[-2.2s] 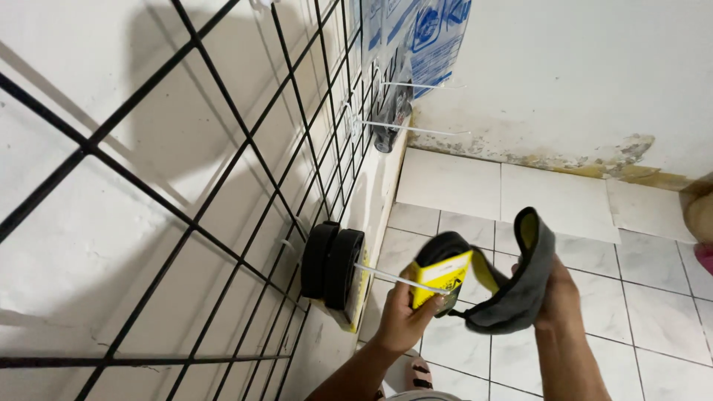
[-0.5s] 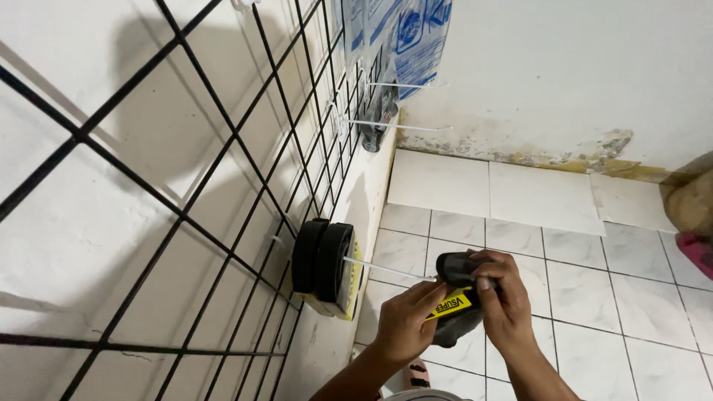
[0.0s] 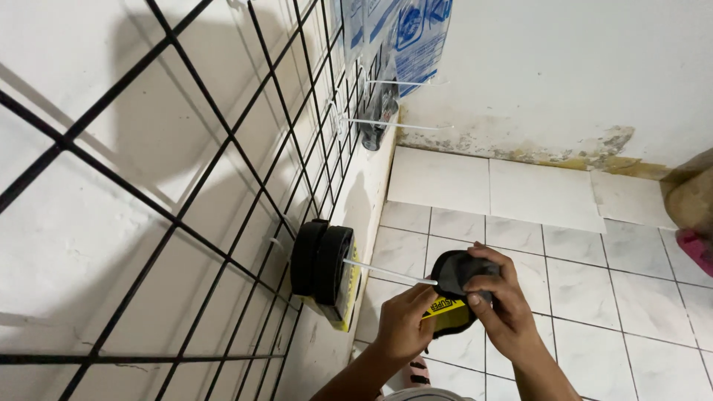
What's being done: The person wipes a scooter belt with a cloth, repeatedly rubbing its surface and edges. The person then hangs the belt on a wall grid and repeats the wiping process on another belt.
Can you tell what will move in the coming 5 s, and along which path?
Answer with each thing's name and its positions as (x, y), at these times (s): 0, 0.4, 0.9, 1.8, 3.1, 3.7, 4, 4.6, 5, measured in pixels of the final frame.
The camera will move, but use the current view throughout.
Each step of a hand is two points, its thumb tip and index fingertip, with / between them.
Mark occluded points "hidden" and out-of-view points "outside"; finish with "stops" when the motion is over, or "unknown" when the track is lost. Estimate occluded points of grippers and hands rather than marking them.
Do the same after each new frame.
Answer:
black scooter belt in yellow sleeve: (448, 301) (447, 295) (444, 296) (438, 294) (440, 284) (447, 291) (438, 274) (436, 281) (435, 280)
grey and yellow cloth: (461, 285) (467, 280) (459, 280) (461, 273) (462, 291) (478, 277) (460, 285) (463, 297) (461, 287)
left hand: (424, 318)/(441, 291) (431, 308)/(445, 286) (425, 314)/(442, 280) (435, 303)/(440, 270) (437, 303)/(444, 284) (446, 302)/(450, 294) (432, 294)/(441, 279) (432, 298)/(443, 279) (428, 303)/(441, 278)
right hand: (467, 299)/(464, 293) (484, 279)/(483, 273) (466, 294)/(468, 288) (461, 290)/(466, 286) (485, 263)/(487, 264) (499, 259)/(498, 263) (457, 318)/(460, 310) (475, 289)/(477, 282) (459, 302)/(468, 297)

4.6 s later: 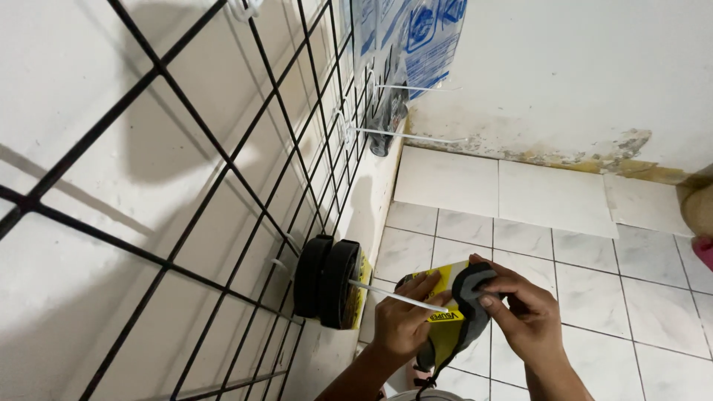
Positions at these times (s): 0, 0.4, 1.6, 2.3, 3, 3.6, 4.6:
black scooter belt in yellow sleeve: (441, 292) (440, 290) (453, 302) (434, 301) (456, 306) (452, 311) (456, 320)
grey and yellow cloth: (468, 310) (467, 299) (478, 320) (479, 312) (493, 299) (482, 300) (475, 315)
left hand: (436, 309)/(448, 291) (432, 314)/(446, 289) (446, 314)/(454, 306) (430, 323)/(426, 290) (449, 332)/(444, 287) (449, 333)/(451, 291) (455, 341)/(454, 319)
right hand: (481, 302)/(483, 295) (464, 315)/(474, 310) (508, 302)/(511, 302) (516, 271)/(504, 273) (528, 249)/(506, 250) (470, 291)/(469, 272) (462, 270)/(461, 276)

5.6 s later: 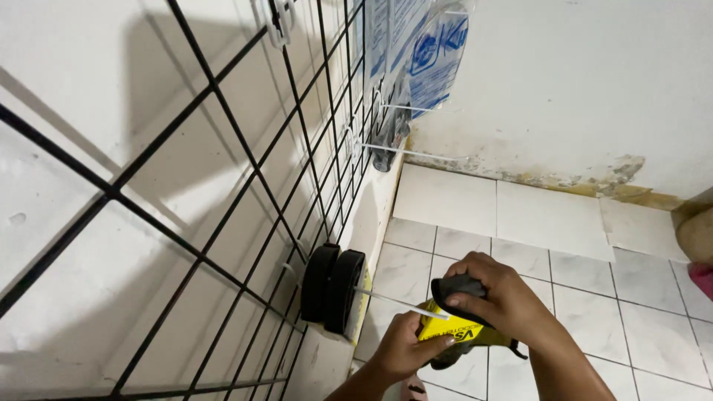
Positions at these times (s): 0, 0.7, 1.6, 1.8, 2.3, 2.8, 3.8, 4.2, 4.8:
black scooter belt in yellow sleeve: (450, 325) (450, 326) (453, 330) (448, 325) (456, 330) (448, 326) (442, 320) (439, 299) (444, 310)
grey and yellow cloth: (468, 303) (476, 310) (472, 308) (470, 303) (487, 307) (476, 315) (480, 321) (458, 346) (475, 263)
left hand: (447, 343)/(441, 328) (448, 348)/(447, 322) (446, 350)/(449, 328) (444, 345)/(443, 313) (447, 352)/(450, 329) (446, 346)/(442, 328) (438, 339)/(439, 320) (436, 324)/(426, 287) (424, 323)/(441, 297)
right hand: (451, 302)/(450, 286) (463, 308)/(452, 291) (468, 300)/(456, 282) (470, 295)/(460, 274) (503, 293)/(476, 276) (479, 291)/(470, 285) (515, 291)/(492, 283) (460, 318)/(457, 297) (481, 323)/(463, 311)

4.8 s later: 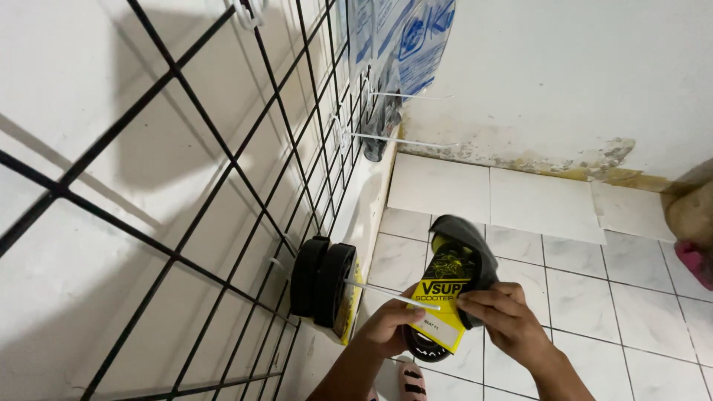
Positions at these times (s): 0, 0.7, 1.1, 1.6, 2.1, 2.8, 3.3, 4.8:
black scooter belt in yellow sleeve: (441, 303) (445, 289) (425, 307) (432, 309) (437, 306) (444, 303) (430, 326) (425, 319)
grey and yellow cloth: (472, 256) (462, 291) (439, 276) (447, 307) (460, 308) (475, 314) (464, 332) (453, 323)
left hand: (421, 317)/(438, 290) (437, 327)/(436, 284) (429, 325)/(425, 310) (431, 328)/(430, 290) (436, 328)/(436, 292) (443, 329)/(439, 303) (437, 333)/(436, 318) (432, 326)/(431, 316)
right hand: (478, 315)/(460, 304) (427, 346)/(421, 308) (425, 311)/(412, 282) (451, 270)/(440, 252) (475, 262)/(452, 258) (517, 256)/(496, 252) (457, 303)/(441, 280) (453, 294)/(456, 276)

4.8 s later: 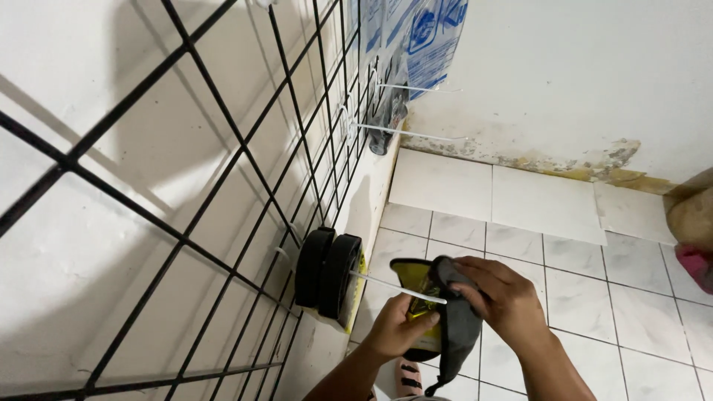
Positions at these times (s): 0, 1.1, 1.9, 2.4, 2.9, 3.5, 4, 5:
black scooter belt in yellow sleeve: (426, 312) (432, 323) (433, 309) (431, 316) (428, 311) (421, 301) (436, 315) (439, 322)
grey and yellow cloth: (455, 316) (468, 330) (476, 313) (461, 301) (456, 303) (447, 326) (468, 319) (470, 340)
left hand: (432, 319)/(432, 309) (433, 318)/(439, 305) (425, 307)/(429, 287) (432, 315)/(433, 301) (422, 310)/(426, 285) (415, 303)/(413, 277) (434, 319)/(437, 297) (443, 336)/(443, 314)
right hand: (454, 288)/(458, 269) (464, 281)/(458, 280) (496, 270)/(475, 264) (465, 280)/(452, 264) (466, 276)/(459, 251) (460, 310)/(454, 276) (481, 291)/(465, 264) (481, 293)/(483, 295)

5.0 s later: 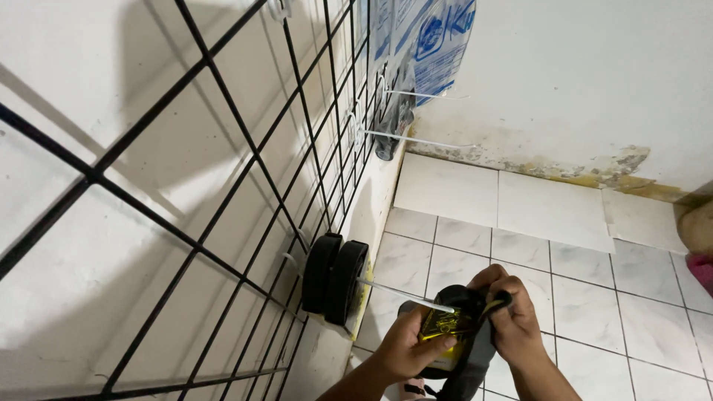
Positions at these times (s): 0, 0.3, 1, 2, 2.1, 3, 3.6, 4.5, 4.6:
black scooter belt in yellow sleeve: (444, 329) (439, 327) (436, 327) (436, 334) (435, 333) (442, 313) (425, 318) (433, 325) (432, 326)
grey and yellow cloth: (476, 348) (469, 341) (463, 341) (476, 336) (475, 335) (502, 303) (451, 307) (472, 319) (468, 319)
left hand: (449, 343)/(449, 320) (444, 336)/(441, 320) (444, 339)/(444, 318) (434, 335)/(442, 327) (434, 336)/(436, 330) (432, 317)/(437, 292) (431, 316)/(427, 304) (440, 328)/(439, 306) (439, 326)/(440, 304)
right hand: (487, 300)/(489, 302) (462, 313)/(470, 292) (484, 303)/(487, 295) (487, 301)/(487, 304) (483, 298)/(480, 302) (547, 259)/(533, 257) (434, 291)/(425, 274) (458, 289)/(448, 269) (444, 291)/(435, 277)

